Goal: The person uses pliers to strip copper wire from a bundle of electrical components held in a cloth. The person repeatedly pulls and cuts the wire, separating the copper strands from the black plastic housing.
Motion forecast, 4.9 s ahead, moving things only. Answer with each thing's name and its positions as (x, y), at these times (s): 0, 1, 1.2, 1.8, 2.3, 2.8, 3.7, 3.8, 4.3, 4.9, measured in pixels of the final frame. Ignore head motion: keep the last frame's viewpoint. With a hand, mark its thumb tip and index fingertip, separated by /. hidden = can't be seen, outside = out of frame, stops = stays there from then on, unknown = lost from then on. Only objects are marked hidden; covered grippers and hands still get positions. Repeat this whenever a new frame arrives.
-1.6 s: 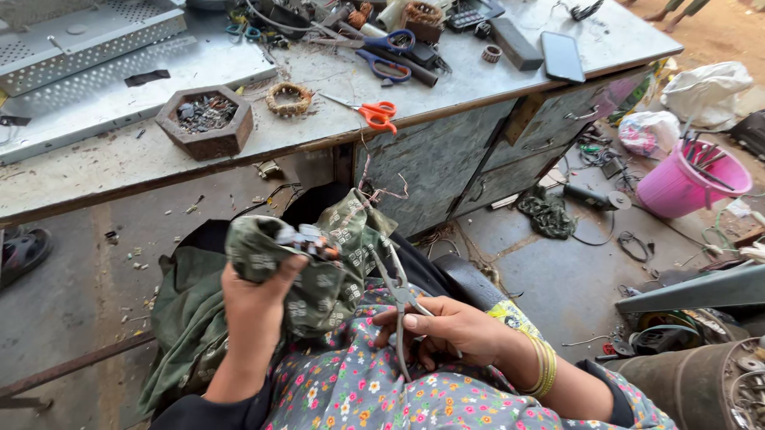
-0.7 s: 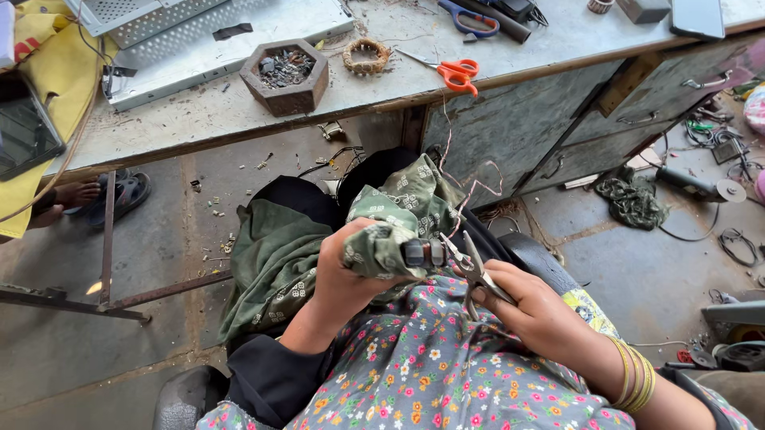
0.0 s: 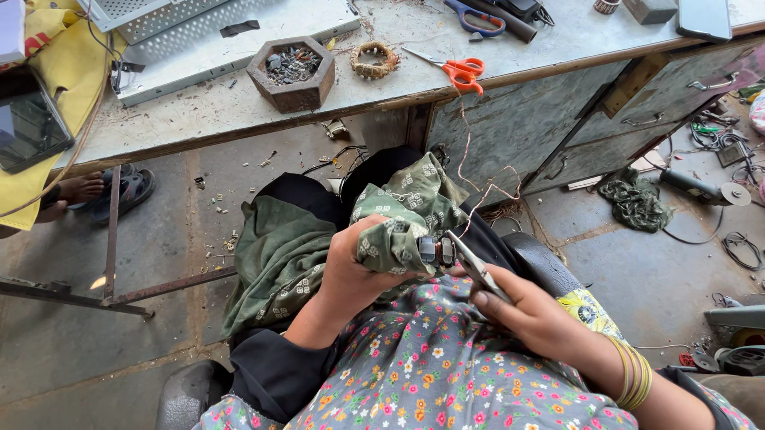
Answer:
metal long-nose pliers: (477, 268) (475, 260) (504, 241) (512, 216) (487, 269) (500, 280) (465, 291) (464, 293) (463, 283) (468, 275)
green patterned cloth: (403, 225) (373, 220) (398, 230) (403, 223) (380, 218) (378, 214) (392, 227) (392, 225) (397, 221) (379, 218)
black motor part with copper windings: (436, 250) (380, 197) (411, 258) (401, 232) (392, 208) (396, 208) (418, 247) (417, 247) (414, 243) (386, 210)
thin copper wire strand: (488, 191) (444, 173) (464, 200) (460, 171) (472, 199) (456, 200) (478, 236) (480, 238) (496, 236) (503, 227)
left hand: (424, 271)/(409, 238) (372, 209)/(362, 191) (401, 262)/(401, 234) (403, 258)/(396, 222) (387, 228)/(367, 205) (390, 231)/(368, 209) (403, 263)/(384, 235) (400, 264)/(381, 235) (401, 260)/(383, 231) (382, 225)/(366, 204)
right hand: (477, 297)/(460, 285) (490, 283)/(480, 304) (512, 266)/(497, 289) (533, 231)/(511, 254) (502, 276)/(465, 283) (506, 292)/(470, 298) (480, 299)/(438, 311) (480, 301)/(438, 313) (474, 298)/(451, 322) (480, 284)/(474, 320)

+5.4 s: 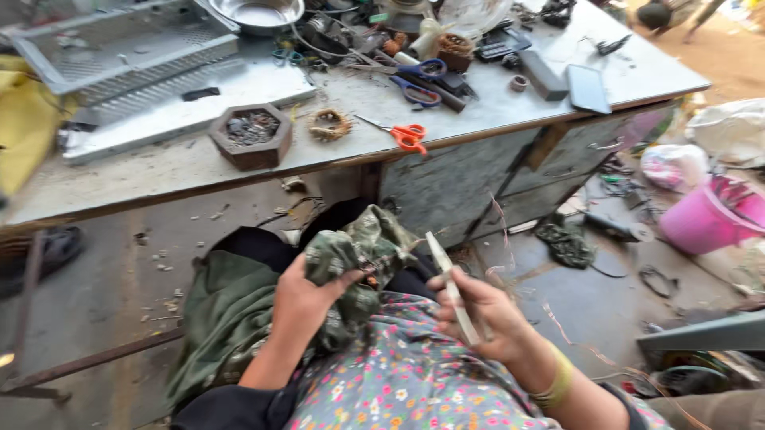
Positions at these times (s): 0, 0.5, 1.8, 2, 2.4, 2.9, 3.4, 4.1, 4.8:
metal long-nose pliers: (452, 284) (425, 314) (425, 313) (427, 320) (433, 324) (435, 330) (442, 316) (427, 311) (437, 291)
green patterned cloth: (353, 263) (316, 272) (346, 272) (348, 266) (351, 267) (354, 271) (359, 272) (351, 262) (346, 264)
black motor part with copper windings: (362, 270) (300, 232) (364, 264) (367, 271) (369, 283) (375, 290) (400, 301) (370, 260) (351, 250)
thin copper wire strand: (502, 233) hidden (465, 242) (447, 263) (458, 261) (464, 261) (462, 268) hidden hidden
left hand: (354, 274)/(339, 258) (294, 245)/(276, 239) (355, 282)/(341, 260) (355, 292)/(341, 265) (358, 303)/(342, 274) (365, 305)/(347, 279) (382, 318)/(367, 288) (352, 282)/(338, 259) (339, 260)/(327, 246)
right hand: (457, 273)/(435, 290) (438, 315)/(412, 349) (440, 319)/(406, 348) (442, 328)/(406, 360) (448, 322)/(416, 363) (450, 324)/(416, 363) (454, 313)/(422, 343) (444, 317)/(427, 345) (446, 287)/(421, 304)

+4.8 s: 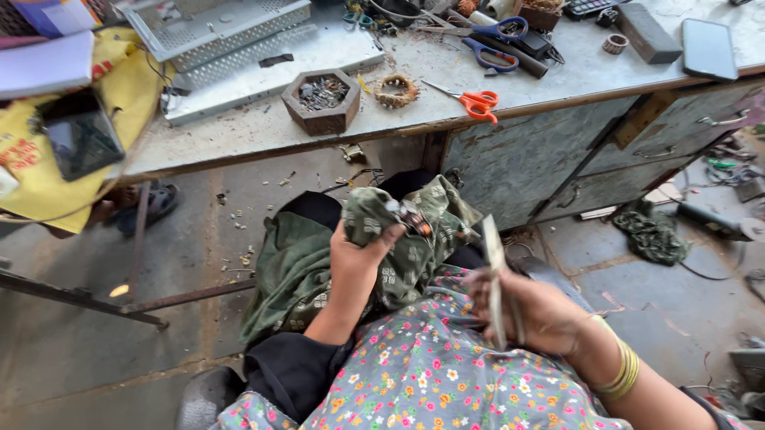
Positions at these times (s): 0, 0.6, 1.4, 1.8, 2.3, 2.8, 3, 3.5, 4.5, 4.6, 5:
metal long-nose pliers: (495, 269) (462, 299) (471, 282) (461, 287) (469, 277) (472, 281) (478, 271) (490, 268) (529, 248) (524, 240) (481, 252)
green patterned cloth: (404, 233) (378, 232) (422, 238) (424, 242) (418, 233) (419, 233) (410, 237) (378, 233) (385, 227) (368, 233) (371, 224)
black motor part with copper windings: (410, 219) (369, 188) (437, 253) (440, 263) (431, 244) (440, 251) (416, 219) (373, 210) (380, 214) (351, 196) (332, 182)
thin copper wire strand: hidden (543, 285) (579, 291) (583, 295) (493, 228) (484, 233) hidden hidden hidden hidden hidden
left hand: (397, 228)/(386, 213) (360, 204)/(340, 191) (418, 267)/(410, 239) (413, 282)/(416, 252) (422, 258)/(412, 227) (419, 261)/(412, 229) (404, 231)/(393, 208) (365, 222)/(356, 207) (366, 231)/(354, 210) (341, 210)/(324, 199) (323, 211)/(295, 196)
right hand: (505, 266)/(476, 281) (474, 308)/(454, 326) (478, 303)/(465, 308) (467, 312)/(456, 298) (469, 298)/(463, 300) (484, 304)/(477, 315) (491, 291)/(487, 312) (503, 282)/(502, 307) (543, 264)/(526, 288) (535, 257)/(519, 279) (483, 272)/(468, 275)

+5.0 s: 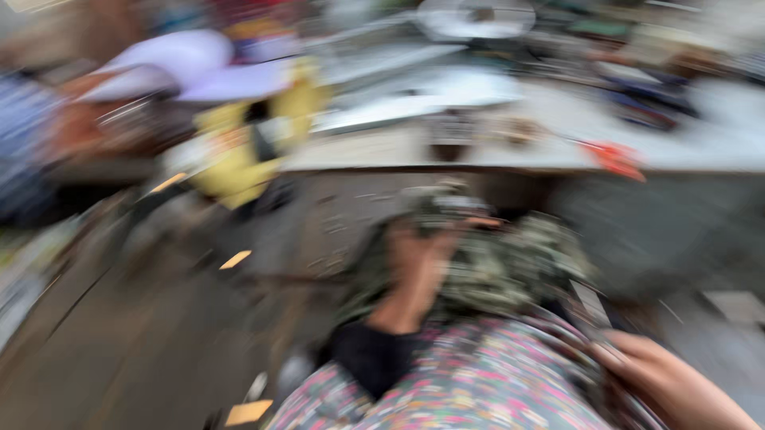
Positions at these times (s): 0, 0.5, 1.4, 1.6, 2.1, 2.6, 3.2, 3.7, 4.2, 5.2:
metal long-nose pliers: (594, 317) (589, 322) (578, 333) (565, 321) (568, 319) (594, 304) (616, 300) (583, 323) (558, 333) (556, 327)
green patterned cloth: (490, 257) (486, 247) (512, 261) (520, 264) (526, 265) (530, 274) (515, 269) (508, 263) (529, 270) (529, 269)
black motor part with copper windings: (464, 213) (489, 216) (513, 243) (534, 263) (543, 271) (553, 306) (518, 282) (501, 238) (537, 273) (548, 288)
left hand: (452, 235)/(429, 217) (481, 232)/(466, 213) (493, 265)/(482, 238) (503, 274)/(498, 246) (512, 287)/(510, 254) (529, 310)/(531, 278) (503, 288)/(499, 260) (492, 247)/(472, 230) (516, 286)/(507, 258) (518, 285)/(514, 261)
right hand: (594, 337)/(573, 337) (603, 336)/(592, 335) (587, 355)/(565, 359) (572, 332)/(559, 352) (576, 337)/(558, 350) (605, 324)/(585, 338) (627, 317)/(599, 329) (594, 340)/(564, 335) (563, 348)/(538, 337) (560, 347)/(540, 328)

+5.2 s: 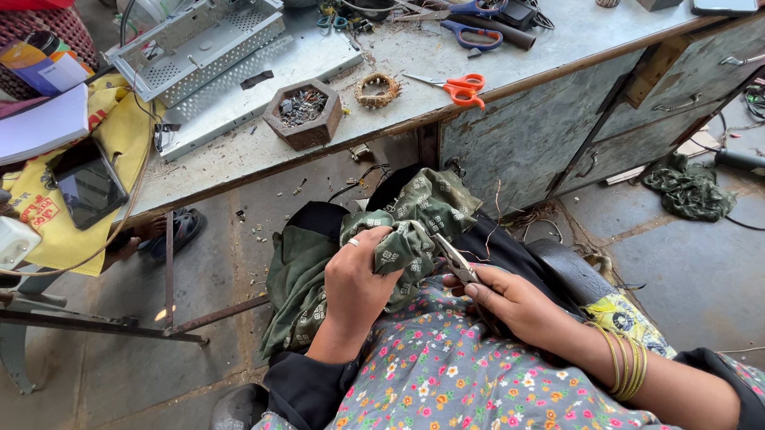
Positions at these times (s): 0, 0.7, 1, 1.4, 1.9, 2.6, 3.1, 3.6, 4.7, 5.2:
metal long-nose pliers: (463, 270) (460, 272) (459, 270) (467, 269) (465, 257) (478, 268) (504, 242) (514, 222) (547, 202) (490, 250)
green patterned cloth: (409, 233) (408, 233) (406, 233) (412, 235) (418, 230) (410, 230) (408, 246) (406, 242) (398, 243) (365, 244)
black motor part with copper windings: (432, 245) hidden hidden hidden hidden (419, 232) (414, 248) (394, 235) (374, 218) (334, 207)
thin copper wire strand: (490, 233) (490, 233) (491, 231) (496, 230) (503, 222) (501, 212) (501, 187) hidden (512, 163) (489, 183)
left hand: (404, 253)/(391, 231) (401, 250)/(388, 230) (404, 250)/(391, 230) (409, 252)/(396, 230) (416, 253)/(402, 230) (411, 246)/(397, 223) (406, 260)/(392, 232) (377, 242)/(369, 223) (356, 231)/(346, 214) (326, 224)/(309, 216)
right hand: (470, 289)/(450, 276) (465, 291)/(462, 288) (467, 289)/(459, 288) (473, 285)/(462, 281) (478, 276)/(460, 261) (492, 280)/(478, 297) (515, 253)/(497, 280) (522, 241)/(507, 266) (554, 211)/(522, 231) (495, 263)/(474, 275)

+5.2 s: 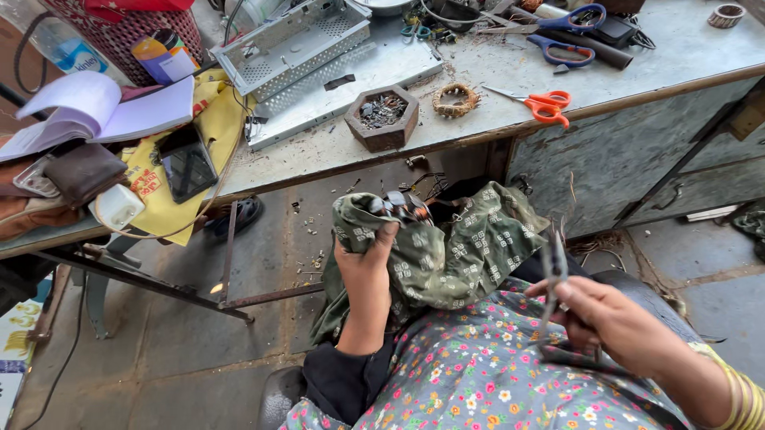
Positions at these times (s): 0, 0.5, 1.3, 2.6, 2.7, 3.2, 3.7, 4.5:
metal long-nose pliers: (556, 272) (498, 357) (535, 292) (541, 286) (544, 286) (558, 270) (582, 257) (616, 268)
green patterned cloth: (428, 248) (453, 246) (445, 252) (479, 250) (478, 248) (473, 254) (432, 250) (485, 260)
black motor part with copper windings: (402, 208) (448, 228) (436, 218) (499, 270) (502, 270) (480, 261) (387, 206) hidden
thin copper wire strand: (569, 203) (588, 205) (588, 205) hidden hidden hidden hidden (618, 210)
left hand: (392, 224)/(376, 214) (441, 249)/(419, 222) (429, 237)/(411, 220) (488, 283)/(476, 251) (487, 279)/(476, 252) (468, 267)/(459, 239) (371, 219)/(372, 211) (494, 310)/(479, 273)
right hand: (561, 287)/(534, 296) (527, 324)/(522, 332) (555, 302)/(525, 288) (557, 298)/(537, 319) (559, 303)/(542, 324) (576, 288)/(559, 312) (597, 286)/(578, 309) (625, 293)/(609, 298)

